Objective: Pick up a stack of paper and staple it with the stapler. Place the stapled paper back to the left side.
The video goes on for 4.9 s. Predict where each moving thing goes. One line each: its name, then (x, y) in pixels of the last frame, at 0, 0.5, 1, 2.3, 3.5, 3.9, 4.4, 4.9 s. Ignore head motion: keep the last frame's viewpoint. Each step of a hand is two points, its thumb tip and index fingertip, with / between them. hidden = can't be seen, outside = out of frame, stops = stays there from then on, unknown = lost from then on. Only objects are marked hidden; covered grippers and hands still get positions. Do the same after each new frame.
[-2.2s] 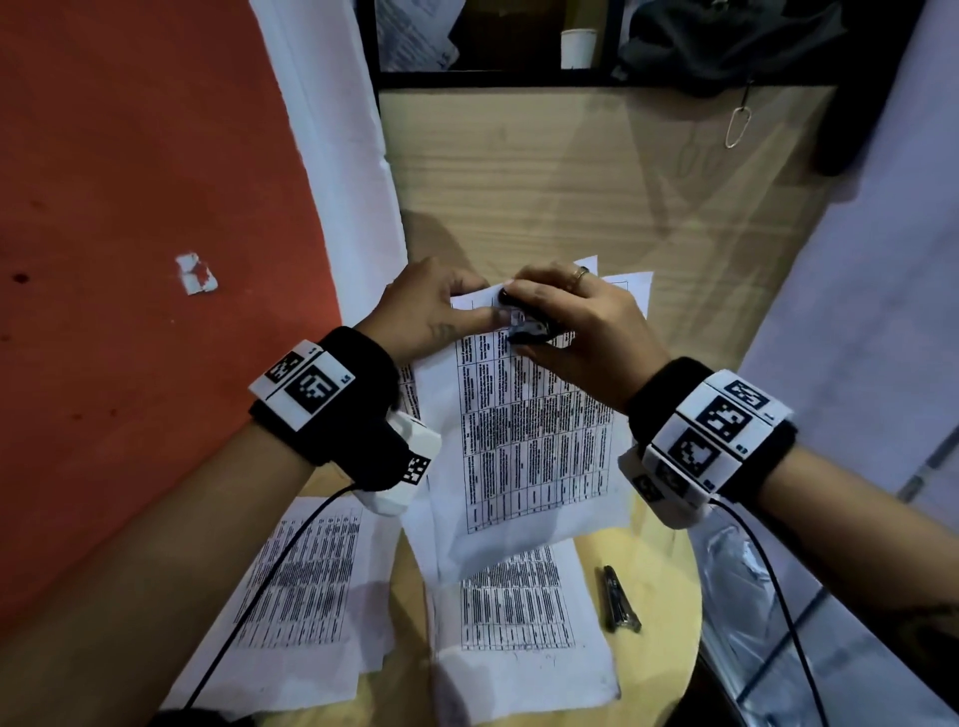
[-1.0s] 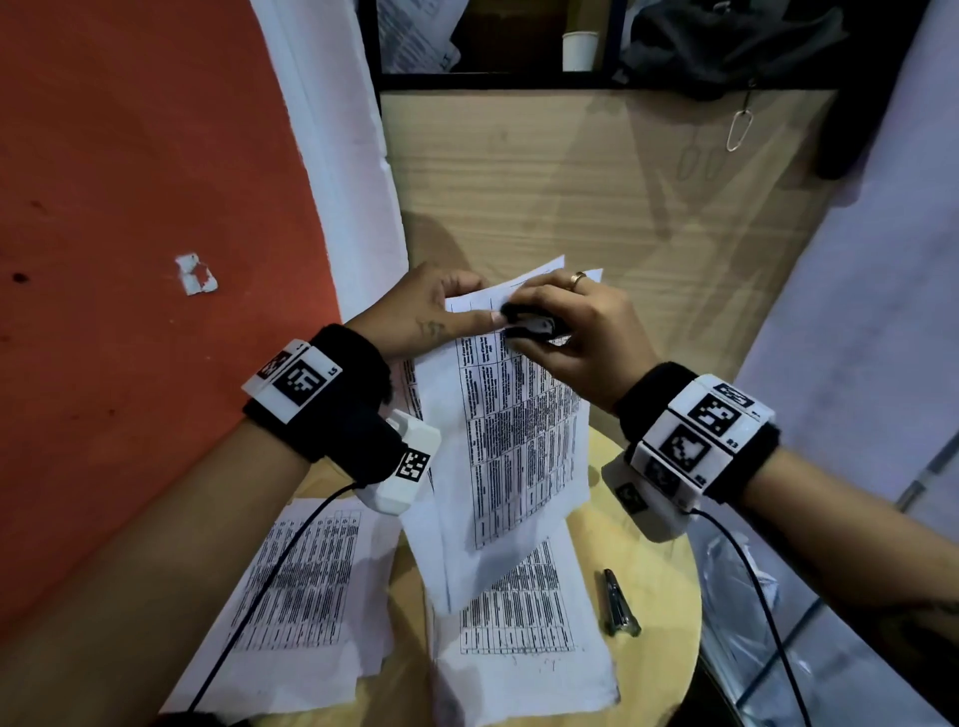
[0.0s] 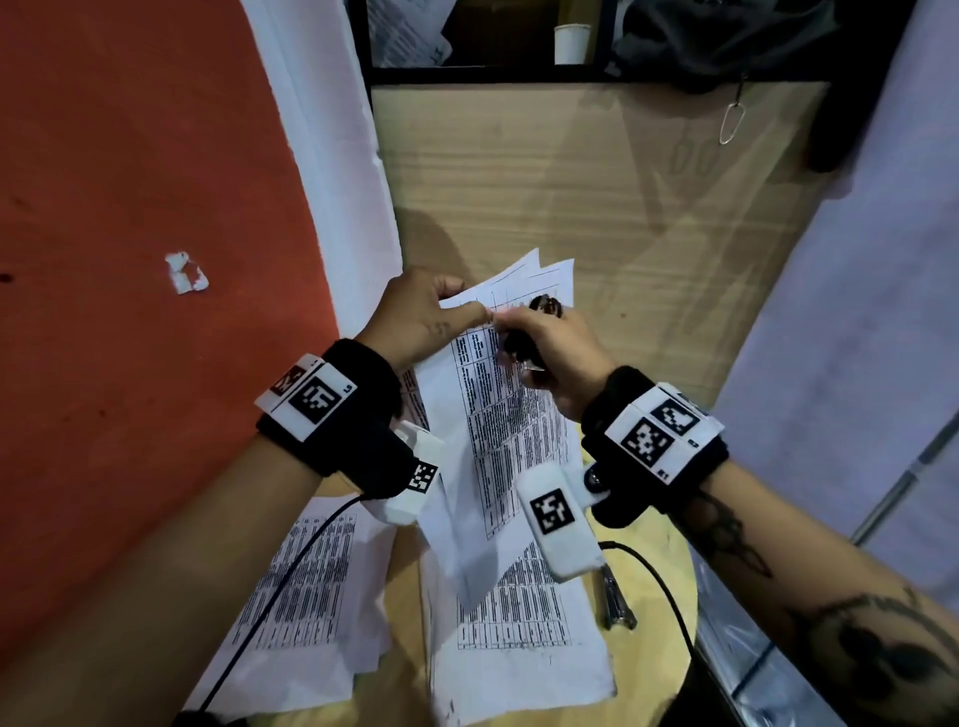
small black staple remover: (530, 330) (532, 322) (511, 331) (577, 362) hidden (518, 635) (518, 622) (517, 610)
stack of printed sheets: (505, 427) (491, 427) (492, 427) (464, 395) (320, 516) (297, 574) (290, 591) (290, 591)
stack of printed sheets: (514, 619) (514, 619) (514, 619) (514, 619) (514, 619) (514, 619) (514, 619) (511, 492)
left hand: (498, 308)/(495, 309) (495, 304)/(474, 327) (504, 304)/(485, 321) (457, 310)/(449, 313) (264, 503)/(253, 488) (247, 559)/(224, 552) (426, 546)/(410, 526) (482, 570)/(448, 512)
right hand: (495, 311)/(503, 319) (498, 315)/(504, 312) (490, 322)/(495, 318) (532, 359)/(551, 352) (547, 543)/(544, 552) (522, 643)/(514, 640) (519, 647)/(514, 626) (518, 643)/(513, 623)

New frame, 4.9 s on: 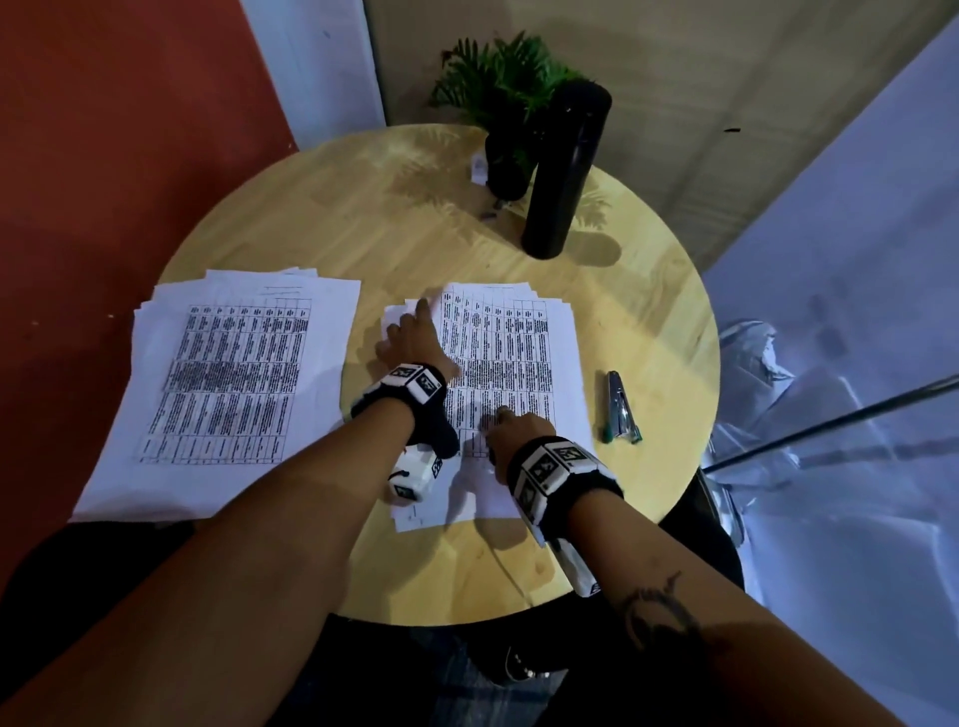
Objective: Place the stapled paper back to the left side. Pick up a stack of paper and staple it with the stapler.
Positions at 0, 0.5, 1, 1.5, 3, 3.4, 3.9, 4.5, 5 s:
small black staple remover: (501, 421) (509, 437) (572, 228) (637, 55) hidden hidden hidden hidden hidden
stack of printed sheets: (494, 385) (492, 378) (476, 328) (468, 231) outside (406, 56) (471, 39) (468, 47) (527, 81)
left hand: (462, 372)/(419, 300) (449, 362)/(423, 356) (426, 335)/(416, 317) (297, 176)/(194, 122) unknown
right hand: (498, 457)/(494, 432) (510, 454)/(504, 451) (553, 221)/(556, 149) (583, 79)/(575, 92) unknown

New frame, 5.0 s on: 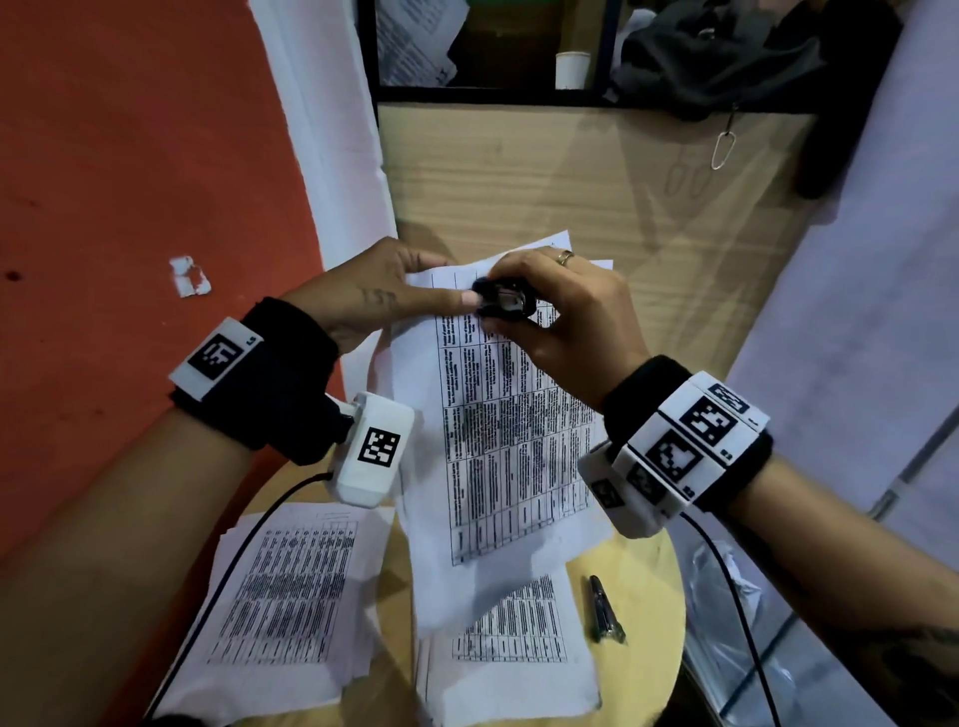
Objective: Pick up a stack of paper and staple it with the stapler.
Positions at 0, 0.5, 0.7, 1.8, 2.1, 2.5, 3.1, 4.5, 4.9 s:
small black staple remover: (505, 298) (523, 286) (524, 299) (531, 340) (524, 340) (518, 328) (513, 314) (532, 309) (530, 310)
stack of printed sheets: (506, 427) (505, 403) (490, 388) (469, 414) (461, 416) (499, 406) (503, 427) (501, 426) (494, 422)
left hand: (487, 313)/(486, 299) (493, 286)/(480, 287) (493, 287)/(473, 300) (482, 329)/(462, 321) (500, 324)/(482, 304) (492, 334)/(478, 325) (495, 318)/(485, 322) (493, 304)/(500, 308) (501, 297)/(493, 307)
right hand: (483, 311)/(492, 278) (489, 306)/(511, 269) (487, 314)/(509, 287) (513, 380)/(509, 336) (504, 379)/(503, 332) (506, 357)/(509, 303) (497, 343)/(501, 291) (496, 327)/(521, 297) (499, 321)/(525, 297)

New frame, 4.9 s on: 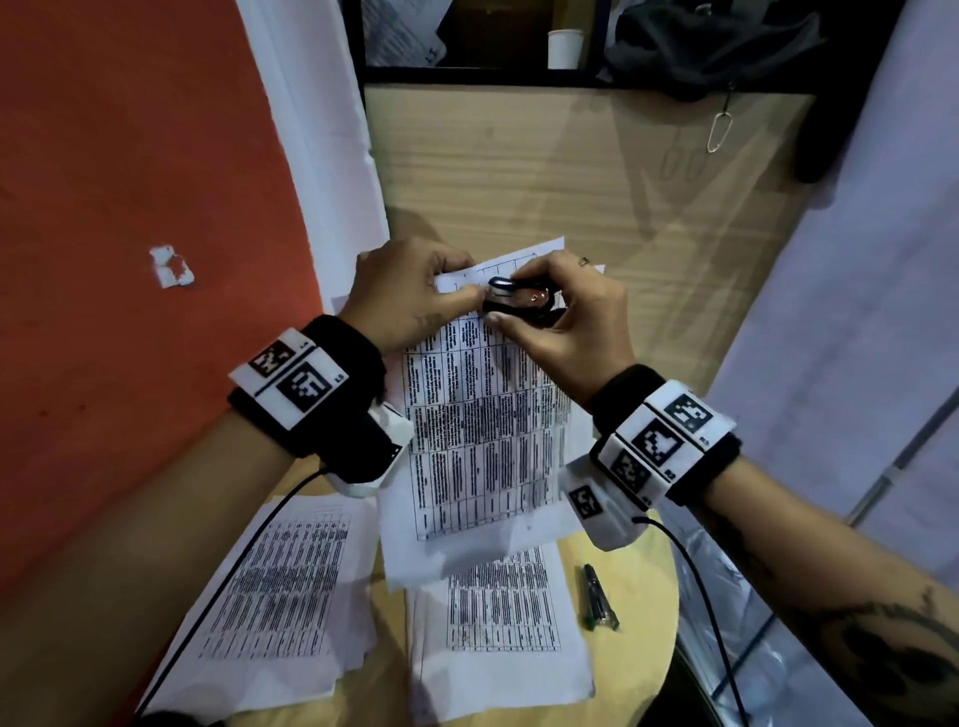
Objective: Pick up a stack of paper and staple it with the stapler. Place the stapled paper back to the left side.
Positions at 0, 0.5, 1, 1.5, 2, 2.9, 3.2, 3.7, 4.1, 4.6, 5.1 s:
small black staple remover: (520, 298) (542, 308) (545, 370) (519, 359) (540, 330) (518, 578) (509, 595) (509, 611) (509, 614) (512, 614) (553, 527)
stack of printed sheets: (482, 415) (457, 414) (448, 413) (465, 412) (463, 374) (278, 563) (290, 582) stops
stack of printed sheets: (501, 609) (501, 609) (501, 609) (501, 609) (501, 609) (501, 609) (501, 609) (501, 609) (487, 490) (486, 510) (475, 492)
left hand: (490, 285)/(481, 296) (470, 284)/(467, 293) (461, 308)/(453, 319) (459, 318)/(447, 324) (419, 392)/(406, 373) (249, 539)/(237, 528) (326, 496)/(294, 469) (468, 590)/(435, 516) (458, 545)/(413, 533) (457, 543)/(448, 568) (453, 524)/(449, 506)
right hand: (488, 310)/(514, 284) (502, 314)/(531, 298) (506, 381)/(540, 368) (524, 365)/(533, 350) (548, 336)/(557, 320) (507, 580)/(519, 576) (497, 608)/(509, 600) (501, 625)/(516, 622) (497, 624)/(515, 616) (500, 625)/(514, 615) (541, 534)/(544, 511)

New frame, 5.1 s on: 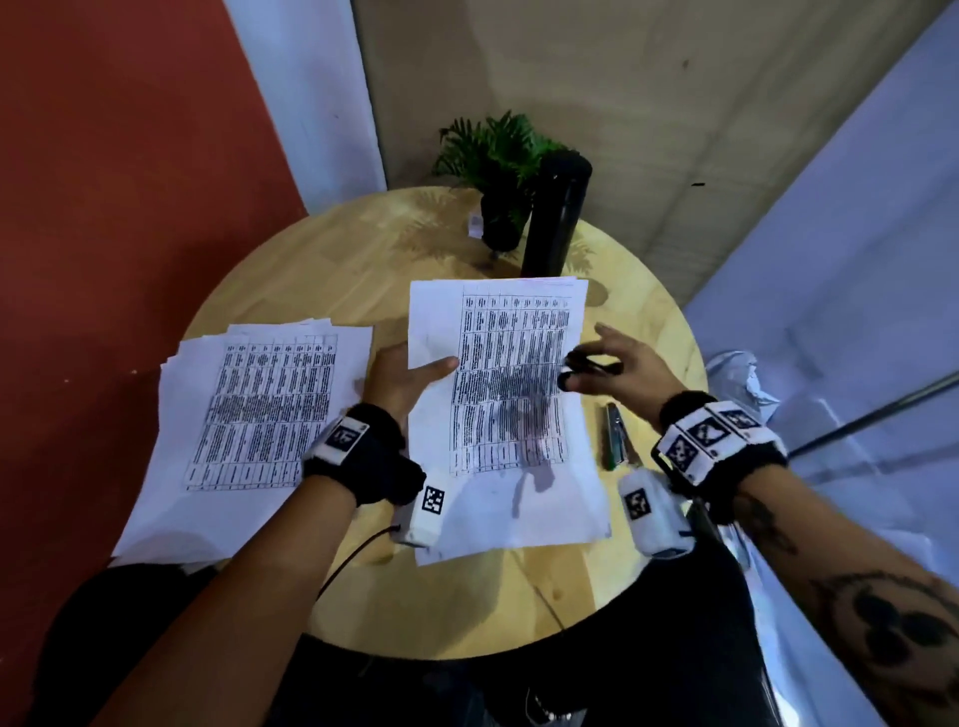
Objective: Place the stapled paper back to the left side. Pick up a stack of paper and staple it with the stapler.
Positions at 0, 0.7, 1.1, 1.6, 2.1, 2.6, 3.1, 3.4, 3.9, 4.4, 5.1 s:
small black staple remover: (581, 370) (613, 203) (704, 52) (765, 17) outside outside outside outside outside outside outside
stack of printed sheets: (502, 390) (494, 288) (543, 235) (592, 205) (540, 236) (590, 266) (598, 268) (595, 267) (570, 258) (565, 216) (486, 168)
left hand: (452, 366)/(447, 343) (401, 186)/(367, 106) (510, 28)/outside outside outside outside outside outside outside outside outside
right hand: (566, 380)/(570, 350) (591, 257)/(552, 191) (659, 133)/(600, 36) (693, 124)/outside outside outside outside outside outside outside outside

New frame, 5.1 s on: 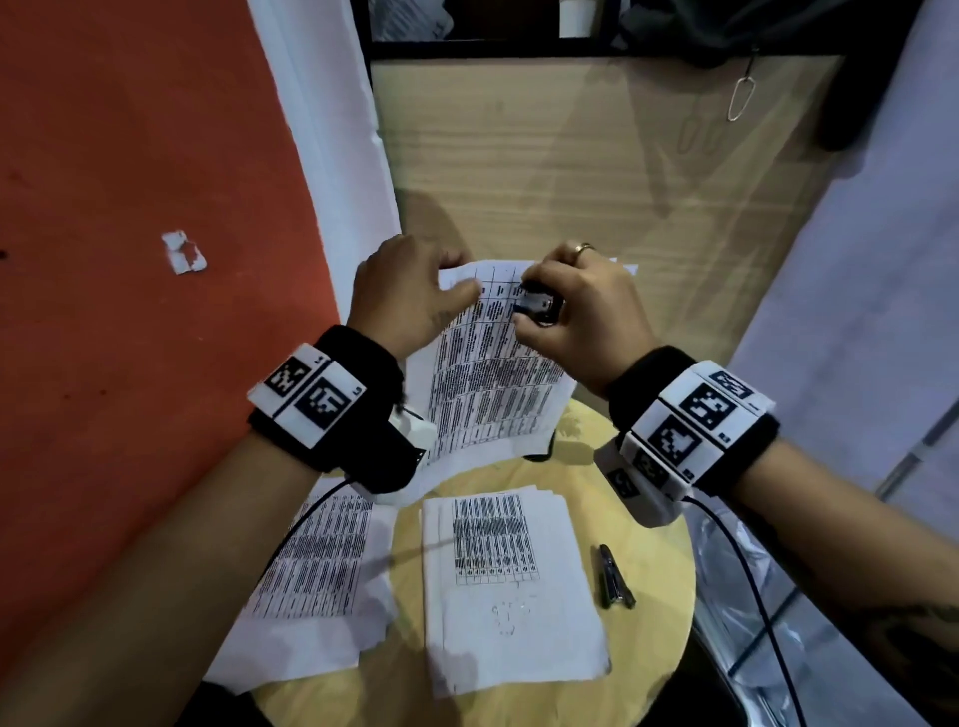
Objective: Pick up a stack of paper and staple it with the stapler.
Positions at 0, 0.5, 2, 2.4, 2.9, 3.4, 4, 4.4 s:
small black staple remover: (538, 303) (546, 329) (523, 304) (526, 303) (539, 280) (551, 295) (545, 355) (569, 327)
stack of printed sheets: (487, 375) (474, 396) (519, 411) (519, 416) (504, 377) (481, 381) (475, 386) (489, 351)
left hand: (485, 275)/(471, 282) (486, 316)/(478, 310) (506, 308)/(494, 309) (508, 312)/(514, 304) (511, 277)/(510, 274) (485, 272)/(478, 285) (451, 317)/(451, 310) (387, 333)/(366, 298)
right hand: (515, 315)/(524, 293) (528, 364)/(521, 320) (514, 315)/(506, 289) (511, 311)/(507, 292) (506, 292)/(521, 264) (523, 306)/(538, 287) (532, 363)/(538, 338) (567, 330)/(576, 311)

